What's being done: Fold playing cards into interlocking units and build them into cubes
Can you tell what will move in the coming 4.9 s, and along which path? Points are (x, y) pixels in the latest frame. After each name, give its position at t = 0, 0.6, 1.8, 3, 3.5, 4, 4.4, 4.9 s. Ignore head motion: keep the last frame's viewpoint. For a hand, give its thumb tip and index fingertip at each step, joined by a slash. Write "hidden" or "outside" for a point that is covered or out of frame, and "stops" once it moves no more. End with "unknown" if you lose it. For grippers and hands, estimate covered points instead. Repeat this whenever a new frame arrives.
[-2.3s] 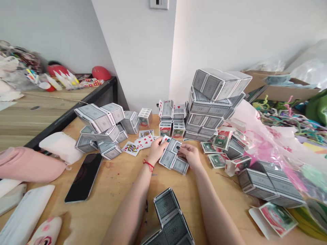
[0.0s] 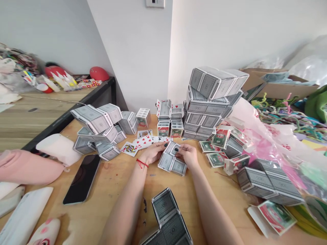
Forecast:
L-shaped playing-card panel with flaps: (172, 159) (171, 160) (171, 151) (167, 141) (161, 141) (161, 142) (161, 142) (165, 147)
L-shaped open playing-card box: (168, 220) (168, 220) (168, 220) (168, 220) (166, 226) (165, 169) stops
left hand: (168, 148)/(171, 147) (172, 146)/(169, 149) (167, 143)/(168, 145) (161, 137)/(163, 136) (160, 136)/(162, 139) (155, 136)/(158, 138) (156, 133)/(161, 133) (161, 133)/(160, 123)
right hand: (176, 150)/(178, 149) (176, 150)/(178, 150) (182, 143)/(179, 144) (186, 144)/(188, 152) (171, 197)/(161, 189) (182, 147)/(182, 143) (166, 131)/(160, 131) (165, 130)/(157, 131)

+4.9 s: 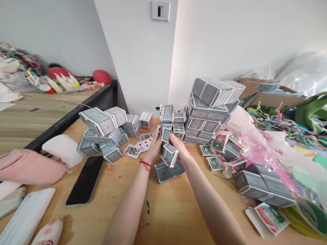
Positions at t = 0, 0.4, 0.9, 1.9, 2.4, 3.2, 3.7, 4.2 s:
L-shaped playing-card panel with flaps: (169, 150) (182, 146) (191, 150) (181, 157) (176, 154) (179, 146) (176, 147) (186, 143)
L-shaped open playing-card box: (169, 171) (169, 171) (174, 165) (173, 169) stops
left hand: (165, 135)/(164, 126) (171, 138)/(169, 124) (163, 171)/(167, 152) (163, 166)/(170, 149) (167, 166)/(172, 149) (177, 148)/(177, 139) (176, 141)/(176, 138) (173, 147)/(175, 138)
right hand: (170, 133)/(162, 134) (188, 129)/(174, 131) (189, 138)/(186, 129) (186, 140)/(192, 137) (180, 162)/(177, 146) (179, 155)/(181, 148) (179, 158)/(178, 131) (191, 149)/(185, 130)

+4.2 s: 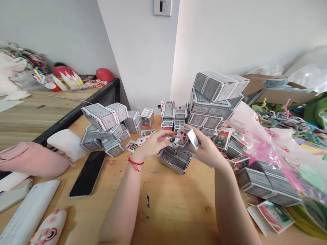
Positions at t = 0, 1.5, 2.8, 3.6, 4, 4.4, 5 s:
L-shaped playing-card panel with flaps: (186, 138) (178, 142) stops
left hand: (173, 142)/(176, 134) (173, 141)/(172, 129) (170, 137)/(169, 132) (171, 135)/(171, 131) stops
right hand: (191, 145)/(185, 126) (171, 158)/(174, 127) (178, 139)/(176, 128) (178, 138)/(175, 130) stops

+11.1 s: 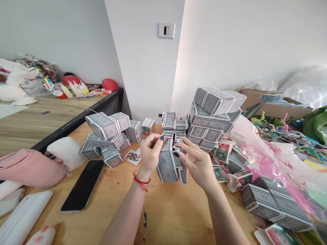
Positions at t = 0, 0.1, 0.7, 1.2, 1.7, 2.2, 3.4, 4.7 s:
L-shaped playing-card panel with flaps: (179, 155) (179, 155) (184, 158) (185, 159) (163, 139) (166, 136) (183, 137) (178, 149)
L-shaped open playing-card box: (168, 165) (168, 165) (169, 172) (170, 171) (155, 153) (159, 152) (162, 156) (172, 166)
left hand: (164, 139)/(166, 142) (165, 139)/(166, 142) (168, 142)/(169, 146) (169, 141)/(170, 144) (141, 133)/(140, 135) (143, 135)/(143, 137) (148, 135)/(147, 138) (162, 161)/(164, 164)
right hand: (180, 154)/(176, 144) (179, 154)/(176, 145) (181, 152)/(182, 143) (180, 152)/(181, 144) (182, 148)/(178, 155) (183, 146)/(183, 149) (179, 153)/(178, 150) (181, 163)/(180, 157)

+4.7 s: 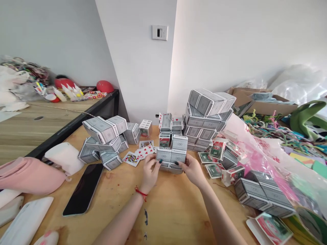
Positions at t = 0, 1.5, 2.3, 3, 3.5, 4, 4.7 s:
L-shaped playing-card panel with flaps: (175, 149) (175, 157) stops
L-shaped open playing-card box: (170, 166) (171, 171) stops
left hand: (160, 162)/(162, 164) (161, 172)/(159, 169) (161, 174)/(162, 170) (161, 175)/(162, 169) (160, 174)/(160, 174) (161, 176)/(161, 176) (160, 175)/(161, 170)
right hand: (178, 163)/(177, 157) (182, 174)/(184, 178) stops

